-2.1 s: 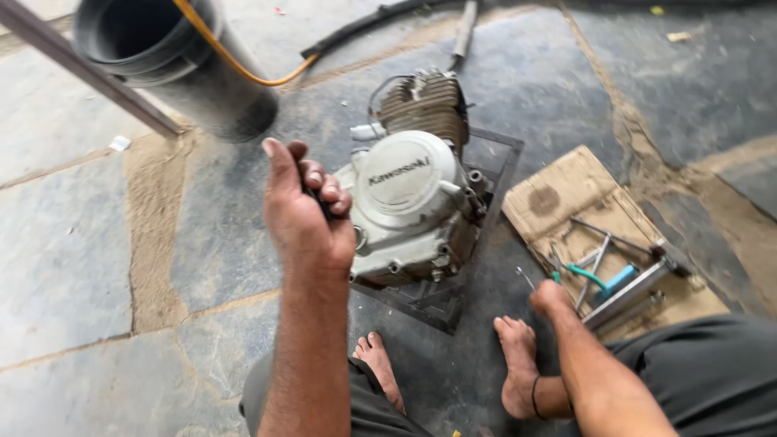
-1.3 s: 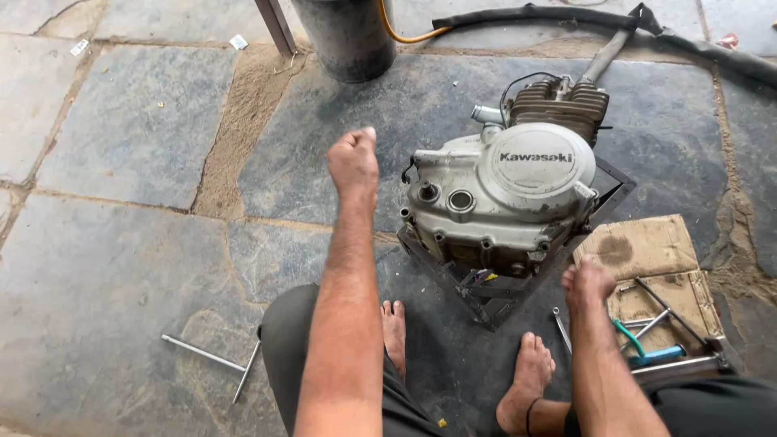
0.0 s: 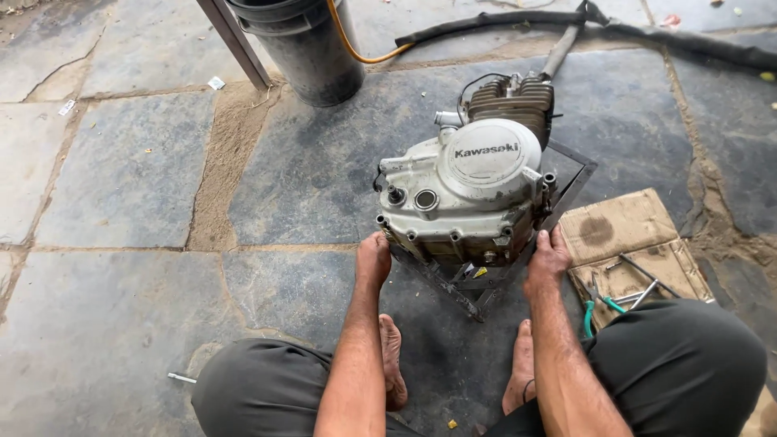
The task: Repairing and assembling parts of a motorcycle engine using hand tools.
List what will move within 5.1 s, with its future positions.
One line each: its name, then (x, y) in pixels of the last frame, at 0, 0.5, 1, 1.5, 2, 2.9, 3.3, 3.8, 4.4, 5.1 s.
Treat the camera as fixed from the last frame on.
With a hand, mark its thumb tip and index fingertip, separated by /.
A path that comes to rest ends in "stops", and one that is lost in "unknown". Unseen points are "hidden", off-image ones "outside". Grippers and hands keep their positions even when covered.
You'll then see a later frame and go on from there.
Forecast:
Kawasaki motorcycle engine: (474, 172) (476, 197) (517, 226) (536, 233) (489, 231) (489, 192) (488, 193) (426, 211) (434, 189) (459, 136)
dark metal engine stand frame: (474, 277) (484, 303) (516, 340) (458, 223) (434, 239) (422, 232) (422, 223) (524, 247) (537, 206) (424, 204)
left hand: (382, 232)/(386, 236) (388, 263)/(390, 273) (391, 241)/(395, 247) (427, 245)/(436, 263) (415, 286)/(423, 306) (419, 256)/(438, 266) (427, 262)/(446, 269) (457, 261)/(473, 263) (481, 259)/(495, 254) (411, 229)/(423, 226)
right hand: (542, 232)/(551, 217) (552, 234)/(553, 224) (600, 240)/(602, 241) (586, 215)/(592, 218) (506, 181)/(516, 186) (616, 234)/(591, 232) (591, 240)/(557, 227) (543, 264)/(521, 254) (564, 224)/(532, 221) (604, 215)/(576, 221)

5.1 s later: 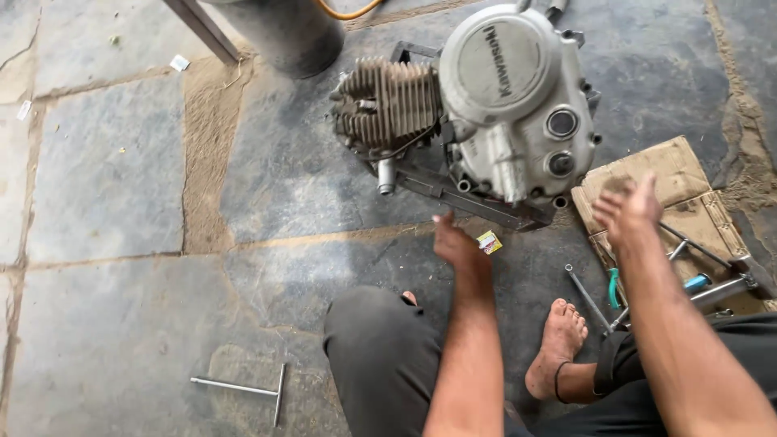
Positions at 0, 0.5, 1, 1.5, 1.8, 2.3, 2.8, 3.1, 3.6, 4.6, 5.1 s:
Kawasaki motorcycle engine: (480, 109) (499, 112) (492, 127) (500, 189) (517, 167) stops
dark metal engine stand frame: (449, 188) (474, 201) (463, 193) (484, 256) (487, 231) stops
bunch of dark bolts: hidden hidden hidden hidden hidden hidden hidden (512, 272) (544, 276) (650, 275) (637, 242)
left hand: (438, 217)/(450, 212) (418, 175)/(423, 179) (417, 191)/(423, 198) (436, 262)/(445, 270) (471, 273)/(479, 282) (543, 238)/(543, 258) (526, 257)/(524, 257) (475, 240)/(504, 253) (482, 249)/(542, 252) (510, 277)/(515, 286) (522, 298)/(517, 300)
right hand: (656, 175)/(621, 185) (548, 240)/(566, 226) (556, 236)/(555, 226) (589, 262)/(618, 242) (575, 271)/(600, 268) (571, 276)/(587, 270) (607, 285)/(615, 284) (631, 289)/(630, 294) (588, 260)/(564, 271) (648, 268)/(649, 264) (640, 243)/(635, 242)

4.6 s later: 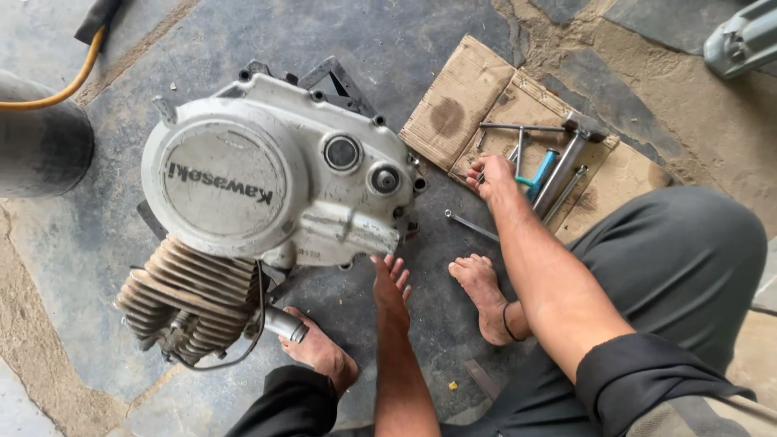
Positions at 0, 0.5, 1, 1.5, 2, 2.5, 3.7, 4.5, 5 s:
silver ring spanner: (478, 229) (478, 229) (478, 229) (475, 227) (472, 141) outside (44, 370) outside outside
bunch of dark bolts: (480, 177) (458, 147) (454, 155) stops
left hand: (372, 260)/(388, 255) (400, 262)/(401, 263) (396, 250)/(394, 254) (347, 254)/(393, 229) (447, 268)/(430, 252) (207, 345)/(190, 325) (96, 249)/(106, 240) outside/(54, 250) (83, 273)/(114, 266)
right hand: (483, 159)/(482, 155) (467, 137)/(465, 137) (500, 131)/(497, 137) (476, 231)/(479, 224) (465, 115)/(452, 125) (354, 386)/(358, 387) (97, 274)/(87, 284) (100, 350)/(111, 364) (207, 373)/(167, 364)

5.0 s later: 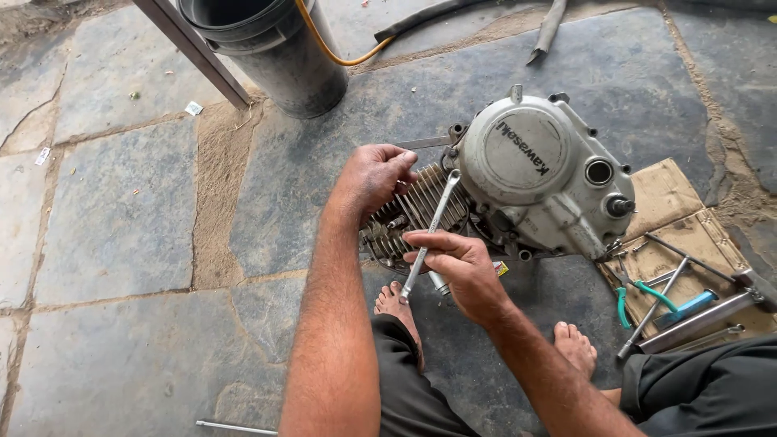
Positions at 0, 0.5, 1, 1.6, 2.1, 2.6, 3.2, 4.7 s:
silver ring spanner: (430, 234) (431, 188) (442, 203) (424, 206) (390, 170) (446, 205) (390, 180) (386, 170)
left hand: (412, 155)/(416, 163) (445, 157)/(437, 156) (454, 159)/(441, 155) (441, 151)/(433, 160) (452, 146)/(441, 152) (446, 148)/(433, 153) (446, 162)/(438, 161) (439, 153)/(451, 143)
right hand: (430, 261)/(410, 239) (398, 199)/(394, 201) (432, 209)/(426, 208) (418, 213)/(409, 209) (396, 167)/(373, 164) (440, 206)/(428, 208) (402, 169)/(373, 178) (374, 172)/(366, 175)

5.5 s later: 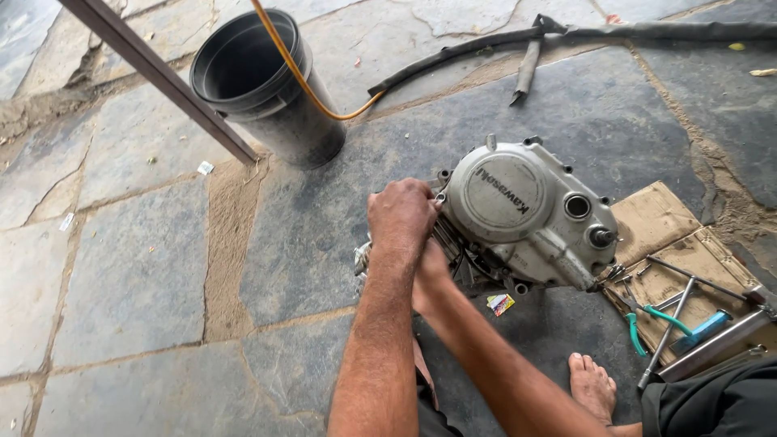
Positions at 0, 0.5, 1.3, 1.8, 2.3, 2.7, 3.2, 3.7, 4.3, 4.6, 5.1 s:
silver ring spanner: (419, 231) (404, 256) (375, 182) (372, 205) (370, 192) (419, 250) (399, 262) (374, 224) (426, 251) (422, 261) (381, 224)
left hand: (436, 204)/(432, 206) (428, 222)/(422, 217) (414, 210)/(413, 206) (415, 205)/(423, 202) (407, 198)/(414, 199) (430, 204)/(422, 204) (425, 214)/(421, 211) (419, 205)/(416, 206) (430, 205)/(420, 211) (430, 215)/(426, 216) (424, 201)/(425, 200)
right hand: (408, 219)/(386, 227) (391, 260)/(383, 272) (352, 217)/(341, 199) (353, 221)/(340, 206) (349, 199)/(331, 188) (410, 251)/(397, 258) (390, 261)/(381, 272) (376, 217)/(355, 223) (421, 258)/(409, 269) (413, 270)/(400, 280) (379, 220)/(354, 227)

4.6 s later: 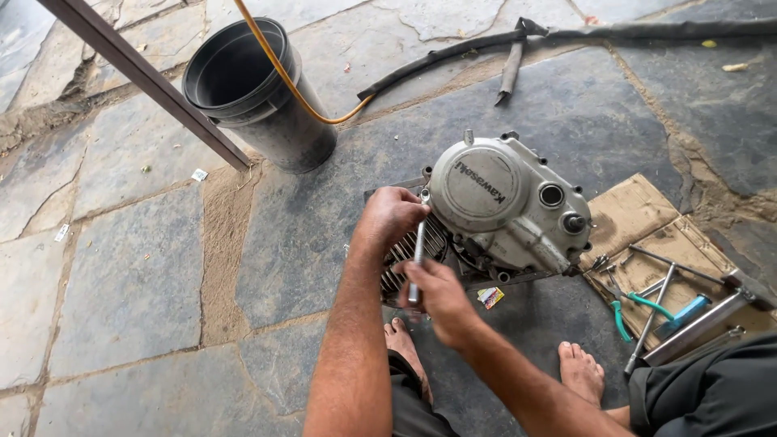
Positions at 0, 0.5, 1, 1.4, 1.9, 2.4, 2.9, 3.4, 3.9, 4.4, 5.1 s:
silver ring spanner: (419, 251) (379, 217) (364, 196) (424, 246) (403, 249) (370, 217) (425, 251) (401, 255) (371, 224) (368, 199) (437, 261)
left hand: (426, 207)/(422, 209) (419, 194)/(421, 194) (338, 192)/(347, 175) (428, 204)/(420, 208) (416, 205)/(414, 205) (417, 199)/(416, 202) (425, 207)/(418, 209) (414, 206)/(415, 211) (415, 198)/(414, 198) (410, 199)/(408, 198) (431, 207)/(422, 213)
right hand: (410, 261)/(398, 271) (376, 213)/(353, 221) (373, 211)/(376, 194) (415, 261)/(406, 275) (395, 267)/(382, 272) (356, 222)/(341, 223) (416, 267)/(407, 288) (391, 278)/(377, 290) (344, 232)/(333, 233) (358, 196)/(332, 197) (438, 286)/(428, 302)

